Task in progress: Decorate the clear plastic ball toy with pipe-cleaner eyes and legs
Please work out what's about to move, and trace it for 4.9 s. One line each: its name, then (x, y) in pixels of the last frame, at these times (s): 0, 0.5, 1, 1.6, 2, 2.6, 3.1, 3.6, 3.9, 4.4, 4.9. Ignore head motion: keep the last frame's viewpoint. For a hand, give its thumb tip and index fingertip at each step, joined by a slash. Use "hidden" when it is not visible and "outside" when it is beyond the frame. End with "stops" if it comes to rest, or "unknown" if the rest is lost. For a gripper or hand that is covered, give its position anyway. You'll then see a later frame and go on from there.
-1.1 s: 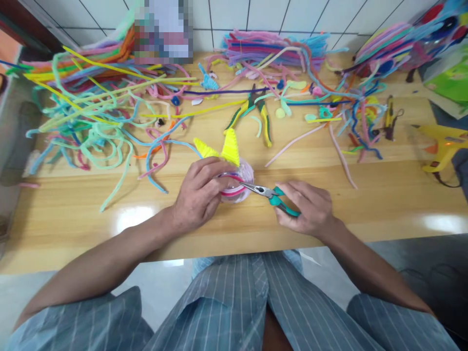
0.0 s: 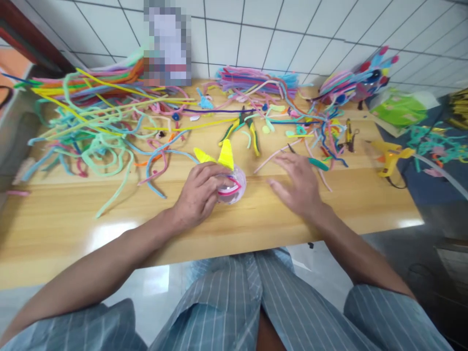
teal-handled needle-nose pliers: (311, 161) (299, 160) stops
yellow hot glue gun: (392, 155) (392, 155) (394, 153) (312, 170) (277, 179) (277, 174) (276, 176) (270, 177) (269, 178) (267, 182) (268, 183)
left hand: (216, 188)/(232, 186) (220, 191)/(230, 182) (230, 194)/(229, 183) (230, 193)/(226, 182) (229, 194)/(227, 182) (229, 195)/(227, 181) (230, 193)/(226, 174) (229, 193)/(227, 176) (229, 193)/(226, 178) (229, 193)/(225, 180) (229, 194)/(226, 182)
right hand: (270, 179)/(271, 161) (311, 164)/(312, 161) (373, 149)/(384, 161) (299, 179)/(300, 173) (273, 186)/(269, 177) (274, 184)/(271, 182) (272, 183)/(269, 181) (270, 184)/(265, 179) (268, 184)/(263, 180) (269, 186)/(263, 183) (273, 187)/(261, 183)

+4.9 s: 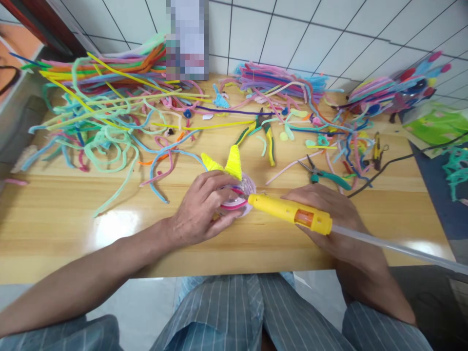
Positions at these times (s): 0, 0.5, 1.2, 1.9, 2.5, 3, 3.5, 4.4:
yellow hot glue gun: (291, 212) (292, 211) (292, 212) (294, 213) hidden outside (436, 186) (436, 186)
right hand: (293, 211)/(279, 206) (293, 212)/(278, 207) (292, 216)/(278, 204) (294, 214)/(281, 207) (363, 187)/(363, 180) (414, 175)/(411, 177) (383, 182)/(397, 186) (250, 214)/(236, 199)

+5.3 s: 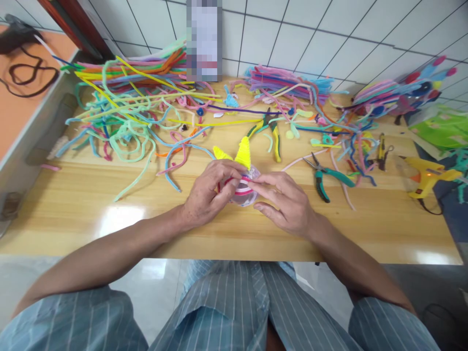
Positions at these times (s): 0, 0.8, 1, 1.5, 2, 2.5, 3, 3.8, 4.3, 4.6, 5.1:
left hand: (239, 182)/(242, 182) (236, 183)/(244, 186) (239, 183)/(244, 186) (244, 193)/(252, 188) (237, 189)/(244, 188) (237, 188)/(250, 189) (246, 196)/(252, 185) stops
right hand: (254, 204)/(244, 184) (253, 204)/(244, 188) (254, 203)/(245, 188) (253, 204)/(246, 191) (251, 205)/(251, 193) (252, 204)/(248, 189) (252, 206)/(249, 185) (255, 210)/(251, 182) (249, 206)/(248, 187) (256, 213)/(255, 180) (249, 209)/(247, 189)

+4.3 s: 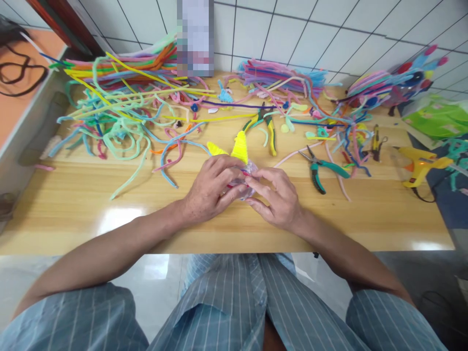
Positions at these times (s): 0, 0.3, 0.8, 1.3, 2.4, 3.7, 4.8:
left hand: (242, 187)/(244, 179) (242, 187)/(244, 178) (243, 187)/(245, 179) (243, 188)/(243, 181) (230, 172)/(236, 171) (232, 179)/(244, 180) (227, 180)/(242, 170)
right hand: (246, 199)/(243, 180) (251, 204)/(250, 171) (246, 201)/(243, 181) (250, 209)/(246, 174) (247, 198)/(245, 175) (247, 198)/(248, 178) (249, 197)/(249, 178)

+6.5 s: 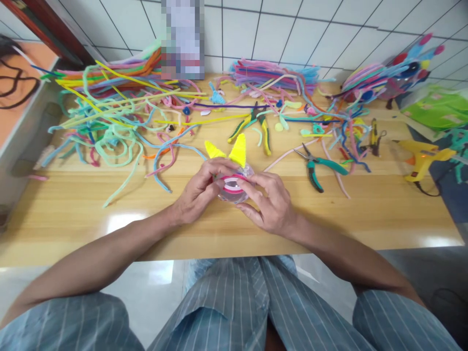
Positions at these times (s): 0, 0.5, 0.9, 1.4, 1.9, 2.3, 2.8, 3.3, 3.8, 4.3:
left hand: (222, 184)/(233, 177) (225, 184)/(234, 179) (226, 182)/(234, 183) (226, 181)/(235, 183) (229, 183)/(237, 180) (228, 187)/(232, 176) (225, 181)/(229, 173) (229, 183)/(231, 174) (232, 188)/(234, 179) (231, 187)/(234, 178)
right hand: (237, 207)/(233, 183) (236, 204)/(238, 179) (236, 206)/(238, 179) (237, 205)/(242, 178) (236, 202)/(236, 179) (240, 200)/(239, 179) (239, 202)/(238, 182) (259, 187)/(260, 187) (266, 172)/(269, 168) (269, 171)/(272, 172)

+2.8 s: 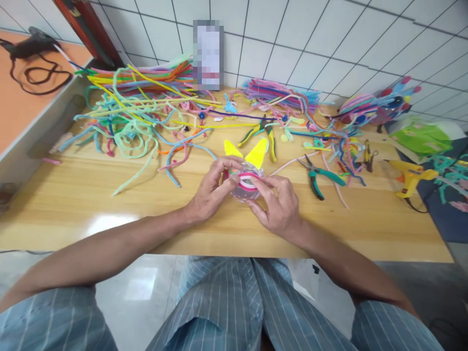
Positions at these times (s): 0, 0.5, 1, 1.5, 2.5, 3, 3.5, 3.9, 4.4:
left hand: (239, 176)/(242, 171) (243, 179)/(243, 172) (245, 184)/(246, 176) stops
right hand: (248, 199)/(251, 178) (268, 185)/(269, 186) (275, 174)/(277, 171) (277, 173)/(280, 174) (279, 175)/(283, 173) (278, 172)/(282, 172) (278, 169)/(280, 169) (275, 169)/(282, 168) (280, 167)/(285, 165)

